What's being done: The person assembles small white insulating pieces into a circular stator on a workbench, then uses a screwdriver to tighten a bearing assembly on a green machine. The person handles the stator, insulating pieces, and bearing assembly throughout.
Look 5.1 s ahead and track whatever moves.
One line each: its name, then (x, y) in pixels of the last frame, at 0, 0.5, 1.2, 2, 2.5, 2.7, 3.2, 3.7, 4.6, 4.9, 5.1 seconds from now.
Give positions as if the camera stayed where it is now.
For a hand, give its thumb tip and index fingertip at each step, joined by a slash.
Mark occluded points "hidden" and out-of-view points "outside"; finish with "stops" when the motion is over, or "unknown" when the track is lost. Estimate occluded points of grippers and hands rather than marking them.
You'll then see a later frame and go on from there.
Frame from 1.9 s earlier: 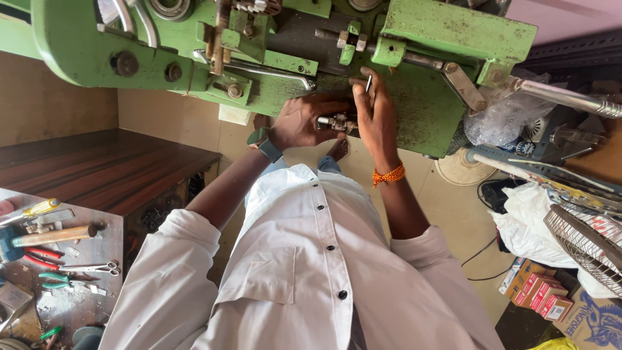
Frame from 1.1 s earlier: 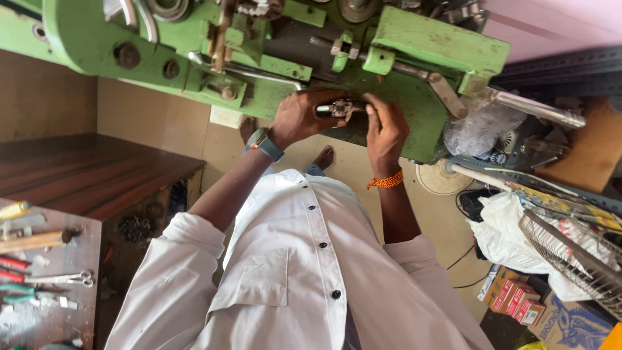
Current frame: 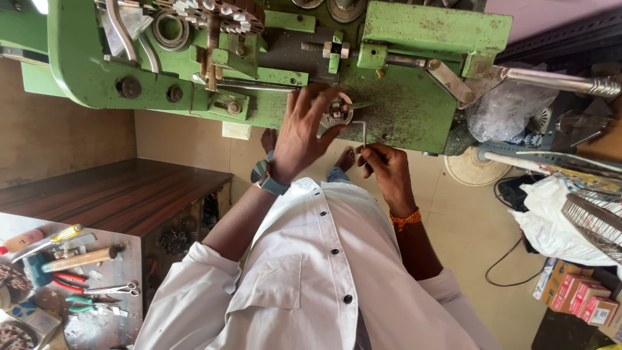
metal winding former with round base and angled plates: (337, 110) (338, 111) (342, 117) (346, 119) (335, 117) (336, 115) (332, 114) (332, 118) (333, 122) (333, 113) (333, 113)
thin L-shaped hex key: (364, 133) (360, 130) (368, 131) (410, 120) (397, 92) (397, 92) (395, 83) (394, 73) (395, 90) stops
left hand: (342, 130)/(339, 94) (335, 124)/(339, 98) (339, 130)/(346, 100) (351, 131)/(350, 107) (342, 127)/(332, 106) (340, 128)/(330, 106) (334, 123)/(327, 104) (323, 124)/(319, 112) (324, 115)/(323, 109) (324, 125)/(322, 122) (334, 141)/(333, 136)
right hand: (363, 151)/(356, 154) (359, 143)/(352, 150) (371, 135)/(371, 145) (407, 129)/(415, 133) (377, 117)/(373, 116) (350, 120)/(346, 121) (384, 84)/(388, 76) (390, 85)/(395, 78) (372, 114)/(367, 115) (351, 111)/(347, 115) (351, 113)/(350, 113)

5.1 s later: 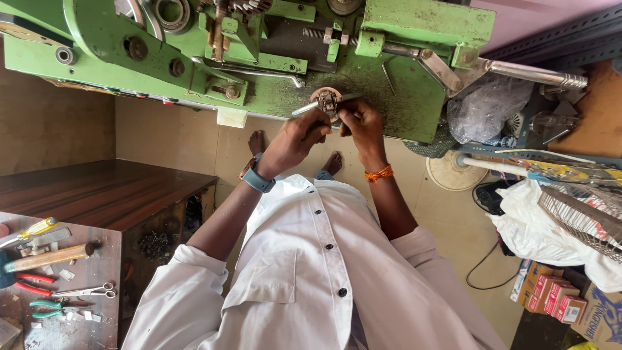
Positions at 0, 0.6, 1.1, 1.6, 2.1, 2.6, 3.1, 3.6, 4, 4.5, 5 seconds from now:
metal winding former with round base and angled plates: (327, 103) (330, 105) (329, 105) (323, 105) (327, 103) (328, 103) (328, 103) (334, 111) (339, 114) (341, 118) (333, 112)
thin L-shaped hex key: (387, 77) (387, 77) (387, 77) (387, 77) (387, 77) (387, 77) (387, 77) (387, 77) (387, 77) (387, 77) (396, 85)
left hand: (328, 131)/(326, 126) (323, 143)/(322, 136) (310, 123)/(311, 122) (300, 111)/(301, 116) (323, 118)/(324, 113) (333, 123)/(331, 115) (328, 120)/(327, 112) (328, 100)/(329, 102) (339, 100)/(340, 107) (346, 139)/(354, 109) (333, 131)/(345, 104)
right hand: (342, 108)/(340, 109) (343, 94)/(343, 90) (348, 95)/(346, 91) (336, 116)/(337, 104) (337, 118)/(342, 114) (337, 128)/(340, 123) (343, 129)/(348, 130) (353, 124)/(363, 128) (356, 127)/(405, 112) (389, 144)/(392, 137) (395, 107)/(400, 93)

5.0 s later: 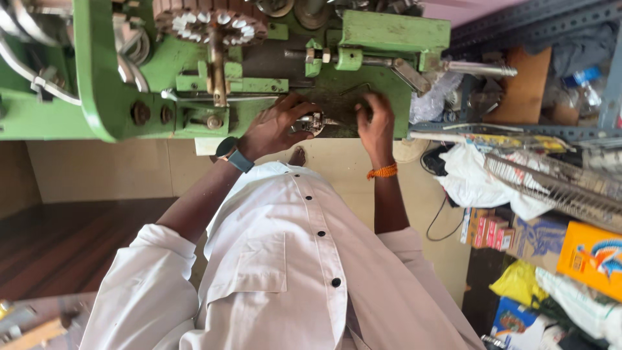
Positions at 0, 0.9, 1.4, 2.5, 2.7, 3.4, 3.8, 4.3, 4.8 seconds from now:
thin L-shaped hex key: (367, 89) (325, 121) (320, 125) (335, 122) (332, 121) (333, 122) (332, 121) (332, 116) (338, 128)
left hand: (310, 138)/(317, 110) (322, 127)/(320, 101) (324, 126)/(322, 99) (304, 135)/(303, 116) (301, 136)/(298, 116) (299, 136)/(296, 116) (298, 134)/(297, 114) (303, 131)/(300, 105) (304, 129)/(294, 96)
right hand: (358, 104)/(361, 90) (346, 109)/(339, 104) (340, 111)/(329, 110) (338, 133)/(338, 125) (332, 134)/(332, 125) (328, 132)/(327, 123) (333, 132)/(332, 124) (338, 105)/(332, 114) (342, 128)/(339, 127)

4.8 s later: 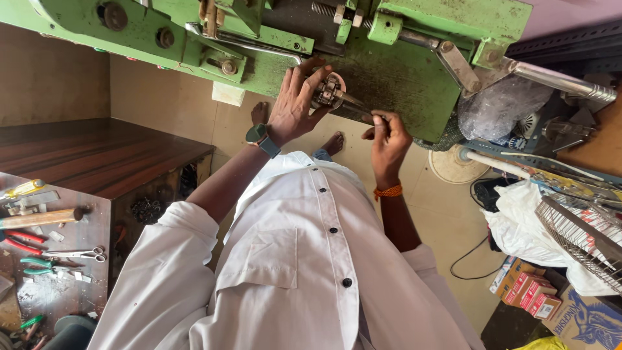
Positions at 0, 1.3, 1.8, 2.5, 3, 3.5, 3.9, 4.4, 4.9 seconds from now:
metal winding former with round base and angled plates: (330, 92) (330, 90) (335, 91) (349, 92) (376, 72) outside outside outside outside
thin L-shaped hex key: (360, 111) (353, 112) (357, 112) (408, 98) hidden hidden hidden hidden hidden
left hand: (332, 107)/(327, 65) (338, 104)/(324, 64) (342, 107)/(330, 66) (353, 105)/(352, 68) (362, 72)/(361, 48) (321, 42)/(332, 7) outside unknown
right hand: (375, 117)/(372, 115) (363, 115)/(373, 104) (367, 121)/(372, 113) (415, 97)/(419, 96) (376, 102)/(401, 58) outside outside outside outside

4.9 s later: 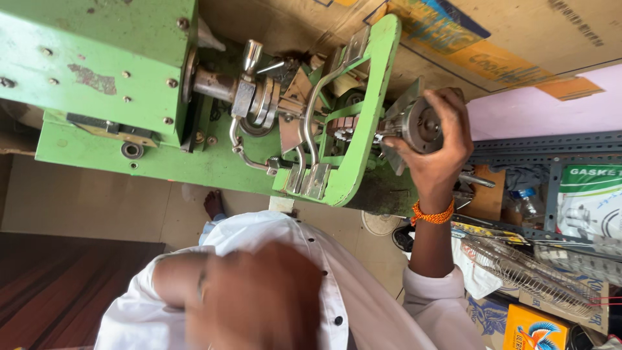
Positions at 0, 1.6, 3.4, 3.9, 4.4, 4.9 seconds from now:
metal winding former with round base and angled plates: (413, 126) hidden (502, 201) (486, 207) (486, 219) (493, 195)
metal winding former with round base and angled plates: (289, 107) (286, 87) (316, 70) (249, 44) hidden hidden
left hand: (271, 338)/(294, 297) (335, 142)/(340, 128) (301, 89)/(306, 78) (260, 54)/(247, 26) (251, 72)/(239, 51) (236, 78)/(227, 71)

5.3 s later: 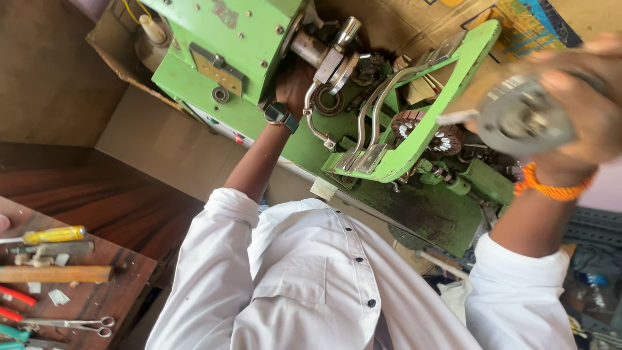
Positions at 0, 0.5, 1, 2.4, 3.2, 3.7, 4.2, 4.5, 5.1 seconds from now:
metal winding former with round base and angled plates: (515, 112) (390, 48) (353, 121) (354, 103) (349, 86) (342, 89) (340, 85) (340, 84) (333, 88)
left hand: (315, 72)/(311, 63) (308, 156)/(310, 148) (322, 124)/(326, 113) (320, 119)/(325, 81) (334, 96)/(346, 80) (327, 97)/(334, 87) (327, 95)/(334, 76) (326, 96)/(317, 65) (334, 122)/(336, 100)
right hand: (478, 119)/(536, 77) (396, 64)/(401, 17) (365, 92)/(390, 65) (542, 104)/(533, 102) (563, 163)/(548, 161) (559, 190)/(547, 187) (523, 177)/(515, 174) (485, 156)/(480, 152) (437, 148)/(447, 133)

